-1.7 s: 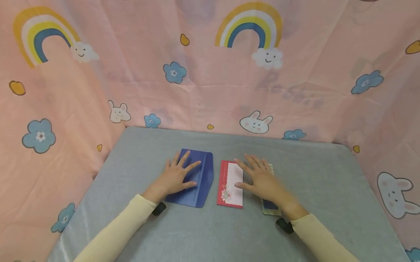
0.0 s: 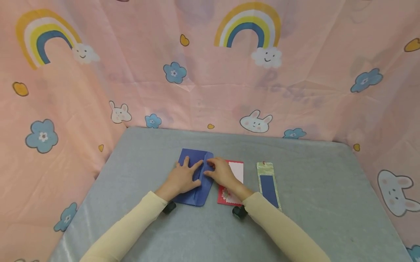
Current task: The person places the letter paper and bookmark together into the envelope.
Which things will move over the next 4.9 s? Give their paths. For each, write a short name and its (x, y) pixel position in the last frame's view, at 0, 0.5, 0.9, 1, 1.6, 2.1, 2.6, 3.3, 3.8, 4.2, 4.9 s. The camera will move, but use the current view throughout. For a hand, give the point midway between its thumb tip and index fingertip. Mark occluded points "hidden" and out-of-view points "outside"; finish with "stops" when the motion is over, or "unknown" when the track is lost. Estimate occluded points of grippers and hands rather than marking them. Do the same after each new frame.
right hand: (211, 166) (211, 167) (209, 167) (208, 167) (210, 166) (210, 166) (210, 165) (212, 162) (221, 160) (231, 166) (243, 173)

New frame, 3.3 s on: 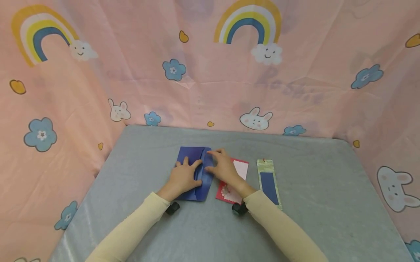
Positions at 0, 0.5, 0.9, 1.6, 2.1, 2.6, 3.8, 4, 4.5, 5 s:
red and white letter paper: (232, 181) (232, 181) (232, 181) (233, 181) (232, 181) (232, 181) (234, 176) (233, 175) (225, 171) (216, 170)
right hand: (212, 159) (221, 157) (231, 164) (243, 170) (244, 174) (246, 174) (246, 166) (245, 165) (238, 162) (229, 161)

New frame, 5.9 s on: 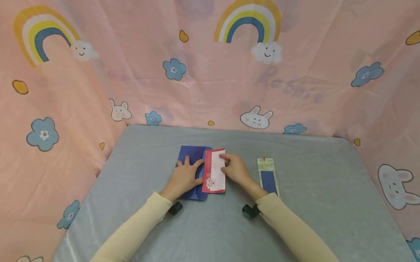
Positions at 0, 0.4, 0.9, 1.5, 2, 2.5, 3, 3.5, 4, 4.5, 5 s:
red and white letter paper: (215, 171) (213, 171) (209, 170) (207, 170) (206, 169) (206, 169) stops
right hand: (226, 161) (225, 161) (221, 160) (217, 160) (218, 158) (217, 158) (217, 158) (215, 158) stops

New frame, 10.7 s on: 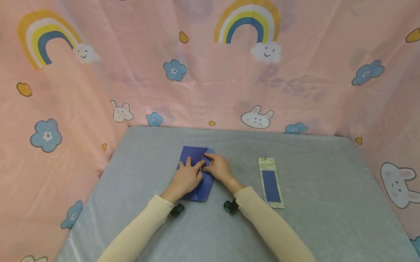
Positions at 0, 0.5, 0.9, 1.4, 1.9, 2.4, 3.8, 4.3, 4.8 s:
right hand: (210, 160) (209, 161) (210, 161) (209, 161) (212, 161) (213, 160) (248, 158) (263, 158) (270, 162)

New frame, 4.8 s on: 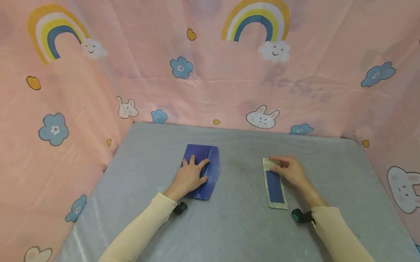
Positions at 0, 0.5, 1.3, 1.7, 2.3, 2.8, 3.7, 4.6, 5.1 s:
green and blue bookmark: (275, 183) (275, 184) (274, 185) (275, 184) (274, 184) (275, 182) (273, 179) (258, 178) (249, 178)
right hand: (275, 162) (275, 166) (276, 169) (276, 169) (275, 168) (273, 167) (273, 163) (263, 163) (256, 164)

